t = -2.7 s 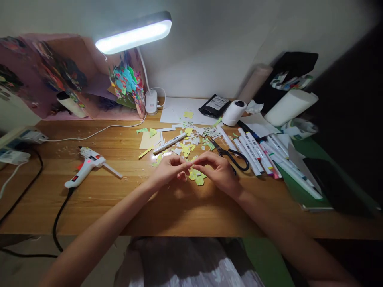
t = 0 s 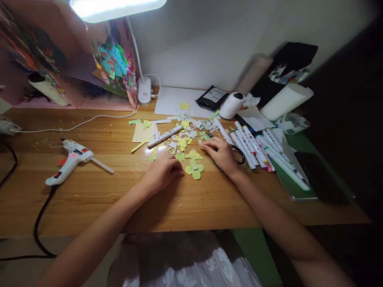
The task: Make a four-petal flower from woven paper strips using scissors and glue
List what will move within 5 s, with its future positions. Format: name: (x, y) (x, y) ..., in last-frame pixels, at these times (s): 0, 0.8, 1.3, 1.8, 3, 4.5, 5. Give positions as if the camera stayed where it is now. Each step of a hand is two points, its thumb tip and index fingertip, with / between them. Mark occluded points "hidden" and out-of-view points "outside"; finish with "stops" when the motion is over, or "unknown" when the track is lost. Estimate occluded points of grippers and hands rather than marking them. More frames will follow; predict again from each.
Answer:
green four-petal paper flower: (194, 169) (194, 169) (194, 169) (194, 169) (195, 170) (188, 163) (187, 162)
left hand: (185, 173)/(182, 173) (169, 176)/(166, 172) (164, 169)/(164, 169) (168, 175)/(163, 173) (169, 150)/(165, 153) (185, 162)/(179, 173) (185, 162)/(183, 170)
right hand: (202, 145)/(200, 146) (205, 145)/(204, 145) (203, 148)/(202, 150) (200, 151)/(204, 155) (196, 164)/(197, 160) (192, 164)/(188, 162) (191, 162)/(190, 155)

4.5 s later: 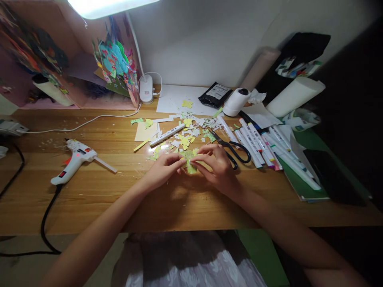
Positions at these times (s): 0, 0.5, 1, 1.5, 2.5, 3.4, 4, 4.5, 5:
green four-petal paper flower: (190, 162) (189, 161) (184, 177) stops
black plastic pouch with white label: (215, 95) (215, 95) (215, 95) (215, 95) (215, 95) (215, 90) (205, 83) (191, 104) (189, 100)
left hand: (188, 161)/(182, 172) (187, 160)/(186, 169) (166, 145)/(166, 156) (167, 149)/(166, 159) (157, 141)/(159, 152) (164, 148)/(165, 159) (164, 127)/(171, 136) (170, 83)/(191, 91) (179, 87)/(192, 78)
right hand: (195, 163)/(191, 161) (194, 160)/(193, 154) (186, 169)/(189, 169) (187, 171)/(190, 171) (190, 184)/(190, 175) (201, 101)/(204, 96) (207, 92)/(201, 90) (206, 105)/(191, 99) (209, 132)/(193, 122)

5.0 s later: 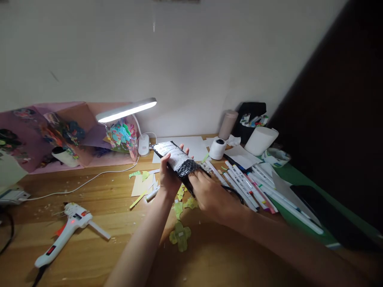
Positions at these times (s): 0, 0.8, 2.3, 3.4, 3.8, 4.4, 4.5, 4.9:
black plastic pouch with white label: (178, 163) (172, 162) (172, 160) (191, 147) (167, 144) (165, 152) stops
left hand: (170, 153)/(179, 145) (169, 157)/(177, 151) (165, 151)/(176, 149) (198, 159)/(193, 143) (172, 136)/(174, 137) unknown
right hand: (198, 186)/(184, 177) (179, 178)/(174, 180) (184, 168)/(179, 170) (197, 178)/(196, 175) (197, 177)/(191, 174) (196, 176)/(193, 178) (196, 175)/(194, 177) (197, 175)/(196, 175)

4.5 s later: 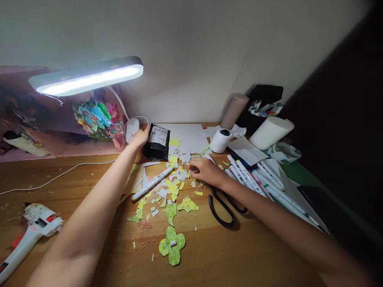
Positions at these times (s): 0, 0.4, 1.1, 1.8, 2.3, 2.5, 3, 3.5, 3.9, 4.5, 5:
small white round piece: hidden hidden hidden (129, 153) (145, 164) (142, 191) (136, 264) (190, 256) (191, 244) (192, 217) (192, 218)
left hand: (151, 126)/(150, 134) (151, 144)/(148, 138) (84, 251)/(94, 241) (69, 262)/(85, 255) (73, 260)/(88, 253) (82, 258)/(97, 249) (135, 253)/(141, 237) (154, 278)/(157, 256) outside/(183, 268) (176, 263)/(166, 245) (169, 270)/(164, 249)
right hand: (193, 171)/(190, 173) (194, 171)/(192, 171) (176, 145)/(176, 141) (127, 152)/(128, 149) (143, 168)/(146, 162) (143, 197)/(143, 188) (142, 264)/(138, 271) (195, 253)/(193, 241) (193, 245)/(194, 241) (194, 224)/(191, 218) (187, 254)/(183, 248)

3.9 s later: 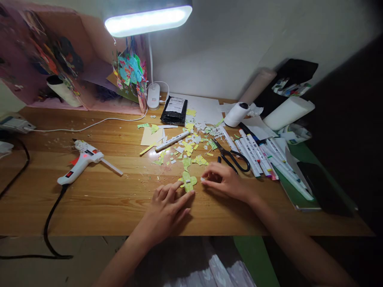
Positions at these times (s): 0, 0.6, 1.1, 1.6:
small white round piece: (202, 180) (204, 165) stops
left hand: (187, 208)/(195, 193) (188, 192)/(181, 181) (184, 193)/(181, 181) (180, 194)/(177, 179)
right hand: (203, 182)/(204, 180) (205, 170)/(202, 166) (198, 186)/(195, 183) (205, 169)/(204, 165)

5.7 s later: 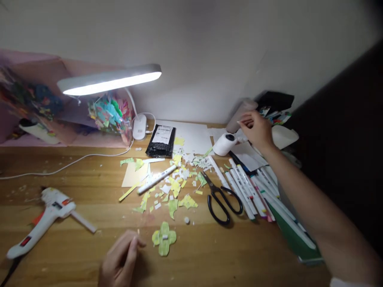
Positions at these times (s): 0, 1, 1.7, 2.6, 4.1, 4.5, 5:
small white round piece: (187, 220) (189, 212) (194, 222) (194, 221) (196, 221) stops
right hand: (239, 124)/(238, 117) (204, 232)/(206, 233) (200, 237)/(200, 237) (198, 233)/(195, 232) (198, 239)/(196, 235) (199, 239)/(198, 238) (199, 240)/(198, 239)

